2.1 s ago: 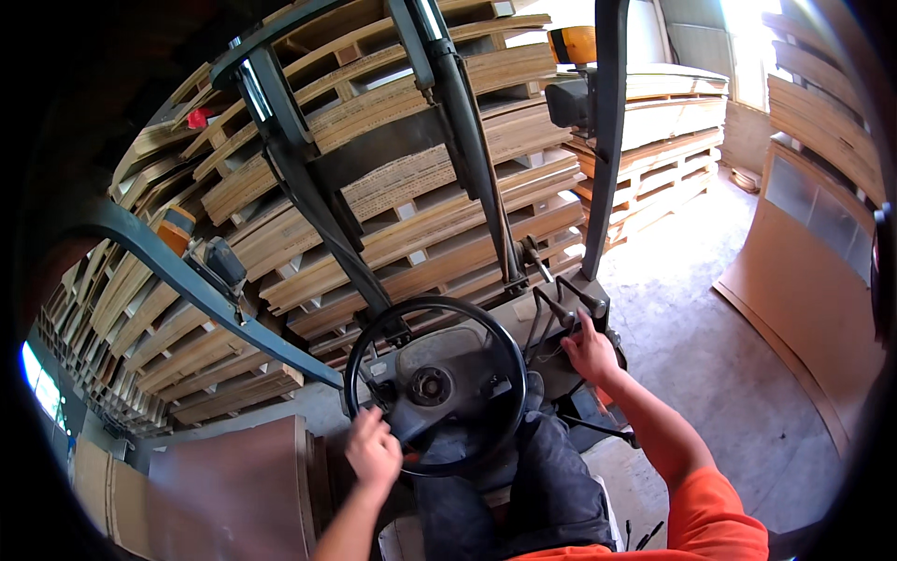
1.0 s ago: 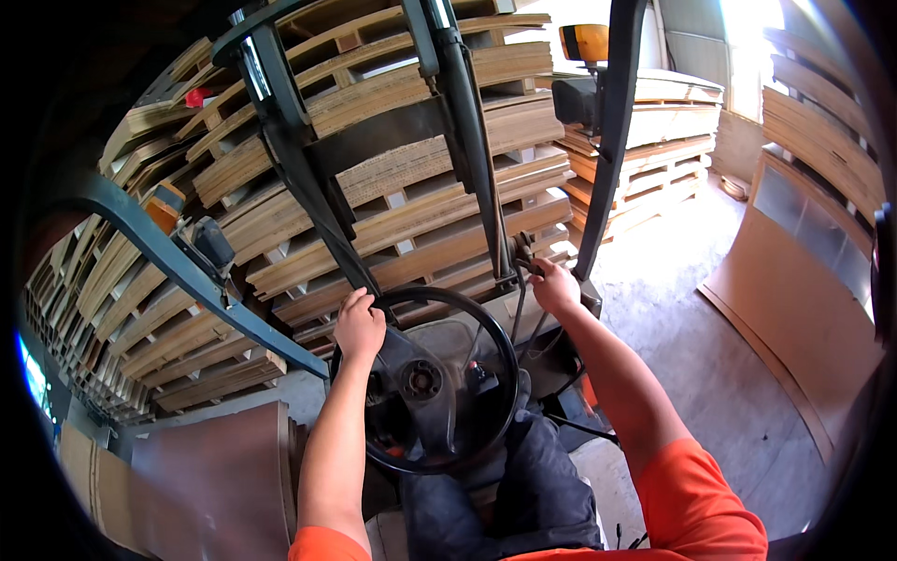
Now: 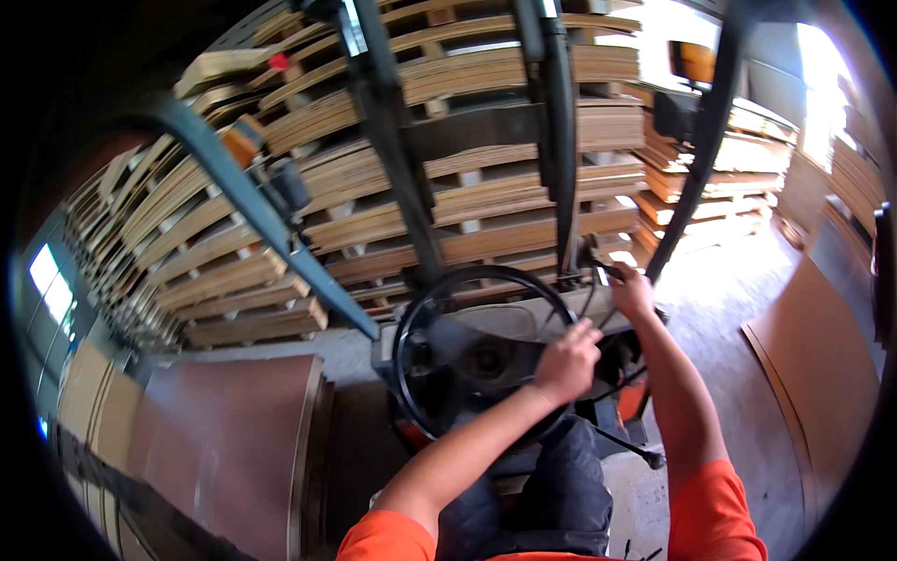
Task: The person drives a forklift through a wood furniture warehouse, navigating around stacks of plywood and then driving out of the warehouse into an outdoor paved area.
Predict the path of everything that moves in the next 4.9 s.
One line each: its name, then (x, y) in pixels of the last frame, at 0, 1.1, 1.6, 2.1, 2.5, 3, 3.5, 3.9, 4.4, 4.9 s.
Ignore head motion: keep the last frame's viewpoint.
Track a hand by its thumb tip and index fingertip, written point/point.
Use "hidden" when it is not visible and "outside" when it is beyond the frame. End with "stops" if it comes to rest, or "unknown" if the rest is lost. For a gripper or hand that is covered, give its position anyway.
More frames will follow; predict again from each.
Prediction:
black forward/reverse gear lever: (628, 446) (626, 450) (619, 454) (543, 503) stops
black hydraulic lift lever: (603, 269) (602, 311) (602, 311) (602, 311) (602, 311) (602, 311) (602, 311) (602, 311) (602, 311) (604, 331)
black hydraulic tilt lever: (645, 305) (645, 305) (645, 305) (640, 294) (640, 286) (645, 283) (644, 278) (644, 273) (643, 317) (643, 317)
left hand: (588, 357)/(591, 356) (446, 407)/(448, 398) (441, 392)/(442, 384) (434, 385)/(435, 377) (426, 375)/(428, 366) (466, 282)/(471, 274) (586, 388)/(592, 388) (510, 459)/(513, 454) (559, 439)/(565, 432) (550, 443)/(552, 438)
right hand: (611, 279)/(614, 263) (642, 443)/(653, 445) (646, 446)/(652, 435) (661, 295)/(661, 293) (658, 283)/(657, 280) (656, 285)/(655, 281) (659, 275)/(657, 274) (656, 268)/(654, 267) (628, 331)/(633, 313) (629, 358)/(634, 334)

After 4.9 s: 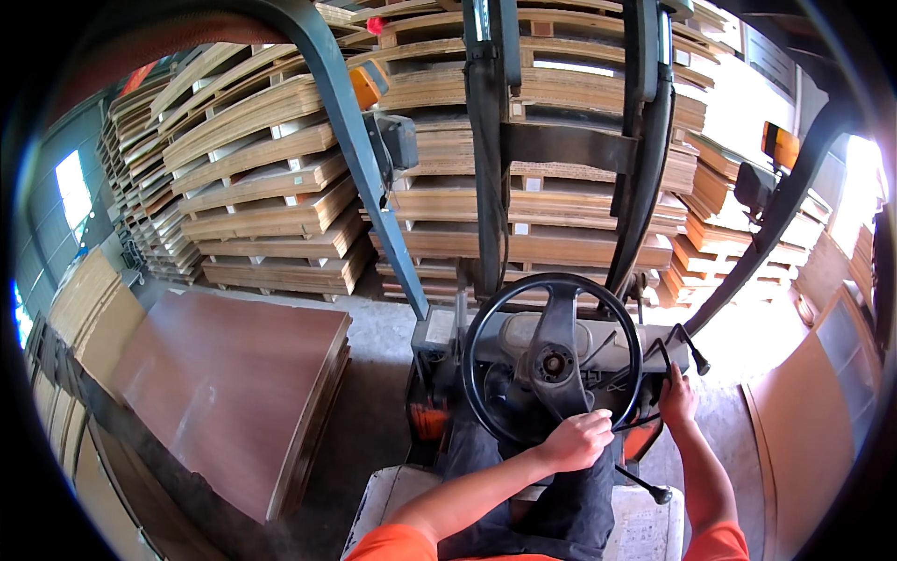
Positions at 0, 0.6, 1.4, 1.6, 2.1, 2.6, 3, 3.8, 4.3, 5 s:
black forward/reverse gear lever: (643, 484) (643, 484) (641, 479) (637, 453) (647, 428) stops
black hydraulic lift lever: (663, 352) (662, 342) (672, 342) (672, 342) (672, 342) (670, 336) (668, 333) (670, 342) stops
black hydraulic tilt lever: (692, 349) (692, 349) (692, 349) (692, 349) (692, 349) (692, 349) (692, 349) (692, 349) (693, 342) (693, 309)
left hand: (602, 442)/(605, 438) (530, 436)/(534, 430) (640, 383)/(646, 374) (606, 303)/(606, 299) (494, 397)/(498, 391) (537, 434)/(543, 430) (519, 424)/(526, 419) (528, 423)/(533, 417) (530, 419)/(535, 409) (522, 412)/(527, 403)
right hand: (666, 384)/(675, 364) (675, 363)/(685, 342) (650, 493)/(652, 492) (654, 458)/(655, 460) (659, 410)/(674, 396) (663, 351)/(666, 342) (664, 349)/(666, 341) (675, 364)/(686, 344) (707, 350)/(718, 341) (709, 311)/(714, 306)

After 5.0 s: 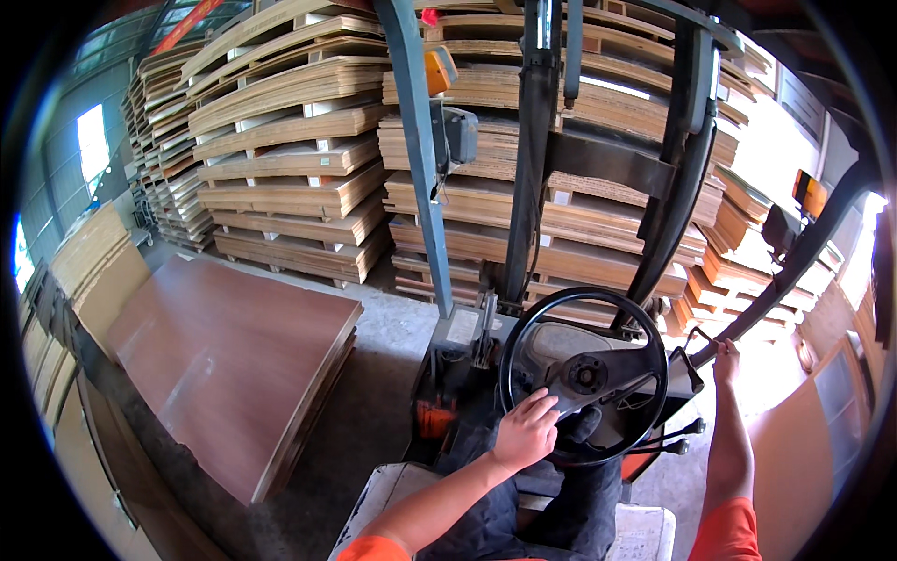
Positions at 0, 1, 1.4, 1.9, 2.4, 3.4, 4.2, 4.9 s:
black steering wheel: (584, 374) (585, 375) (585, 375) (583, 377) (585, 375) (567, 385) (576, 410) (577, 409)
black forward/reverse gear lever: (659, 449) (659, 449) (659, 449) (647, 454) (636, 498) (695, 532) stops
black hydraulic lift lever: (688, 365) (688, 365) (688, 365) (688, 365) (688, 365) (688, 365) (698, 387) hidden
black hydraulic tilt lever: (709, 339) (706, 343) (710, 376) stops
right hand: (721, 343)/(726, 339) (721, 350)/(724, 345) (705, 405)/(723, 388) (664, 448)/(664, 457) (651, 508)/(650, 508) (671, 477)/(678, 460) (697, 400)/(700, 392) (763, 362)/(761, 349)

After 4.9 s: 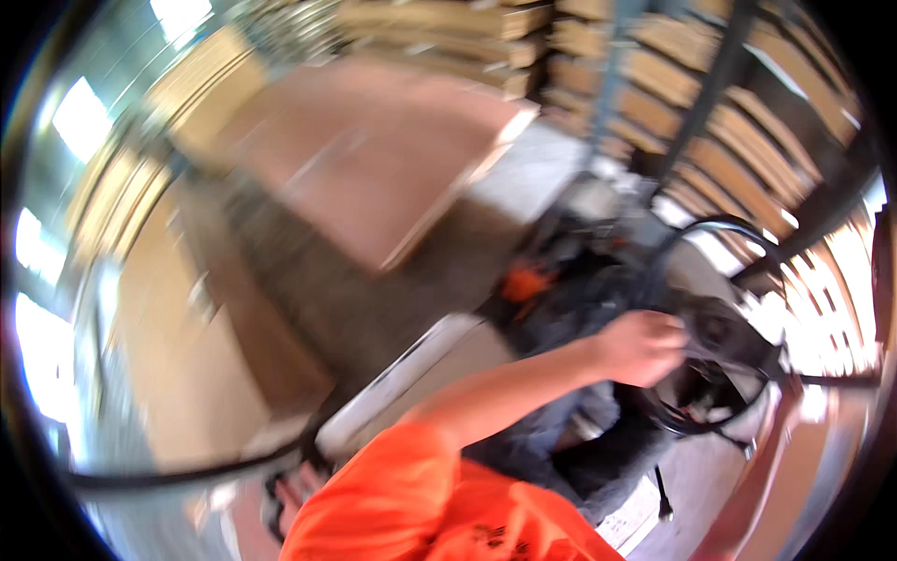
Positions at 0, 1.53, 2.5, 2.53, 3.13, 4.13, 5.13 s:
black steering wheel: (712, 325) (756, 452) (752, 443) (752, 429) (738, 409) (786, 379) (812, 333)
left hand: (659, 377)/(658, 372) (751, 418)/(754, 418) (810, 394)/(815, 381) (816, 375)/(820, 362) (812, 319)/(816, 305) (850, 398)/(852, 382) (825, 281)/(826, 272)
right hand: (799, 394)/(804, 383) (800, 418)/(800, 410) (788, 428)/(790, 417) (790, 428)/(792, 418) (813, 360)/(814, 353) (842, 385)/(844, 377) (842, 317)/(842, 315)

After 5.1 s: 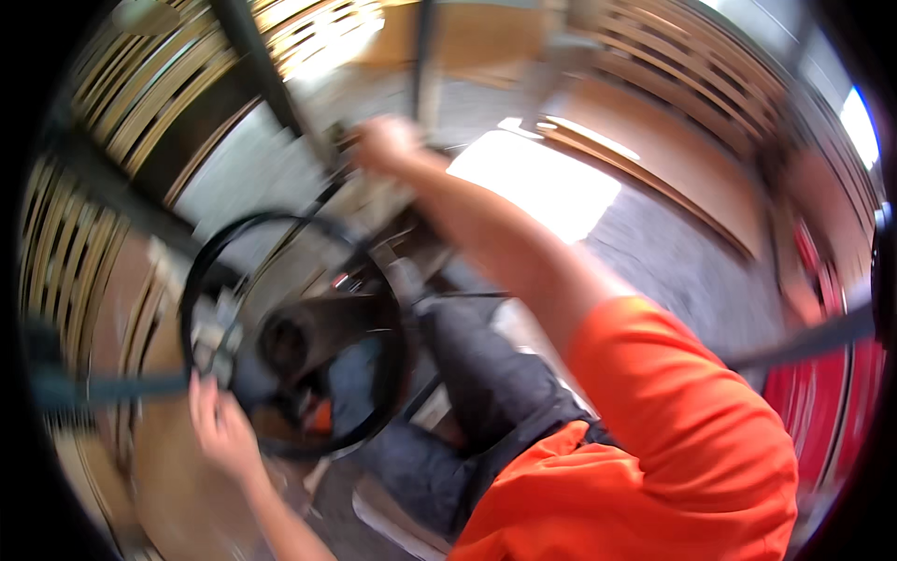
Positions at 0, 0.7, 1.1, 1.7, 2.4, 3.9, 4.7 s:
black steering wheel: (294, 337) (279, 318) (280, 332) (272, 354) (299, 274) (264, 269) outside
black hydraulic lift lever: hidden hidden (371, 137) (385, 143) hidden hidden (531, 391)
left hand: (229, 340)/(224, 328) (287, 186)/(282, 169) (175, 290)/(172, 277) (182, 353)/(175, 336) (399, 227)/(393, 214) (280, 337)/(285, 333) (530, 555)/(541, 547)
right hand: (348, 160)/(351, 152) (360, 151)/(366, 150) (382, 138)/(379, 129) (390, 147)/(391, 141) (411, 109)/(412, 102) (332, 182)/(334, 171) (534, 403)/(533, 388)

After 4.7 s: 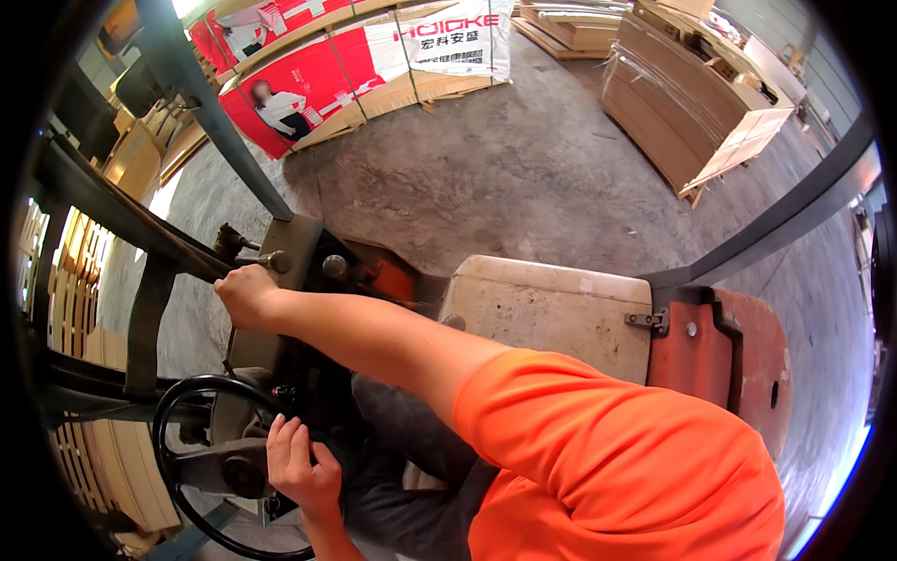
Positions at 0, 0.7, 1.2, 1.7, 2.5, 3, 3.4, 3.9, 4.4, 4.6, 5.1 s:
black steering wheel: (241, 470) (691, 531) (818, 433) hidden hidden hidden hidden hidden hidden hidden hidden
black hydraulic lift lever: (228, 302) (659, 317) (800, 288) (848, 272) (870, 303) hidden hidden hidden hidden hidden hidden
left hand: (303, 444)/(301, 429) (686, 502)/(668, 500) unknown
right hand: (238, 309)/(234, 300) (673, 332)/(657, 320) (802, 291)/(796, 289) (847, 268)/(845, 259) (871, 301)/(870, 296) unknown

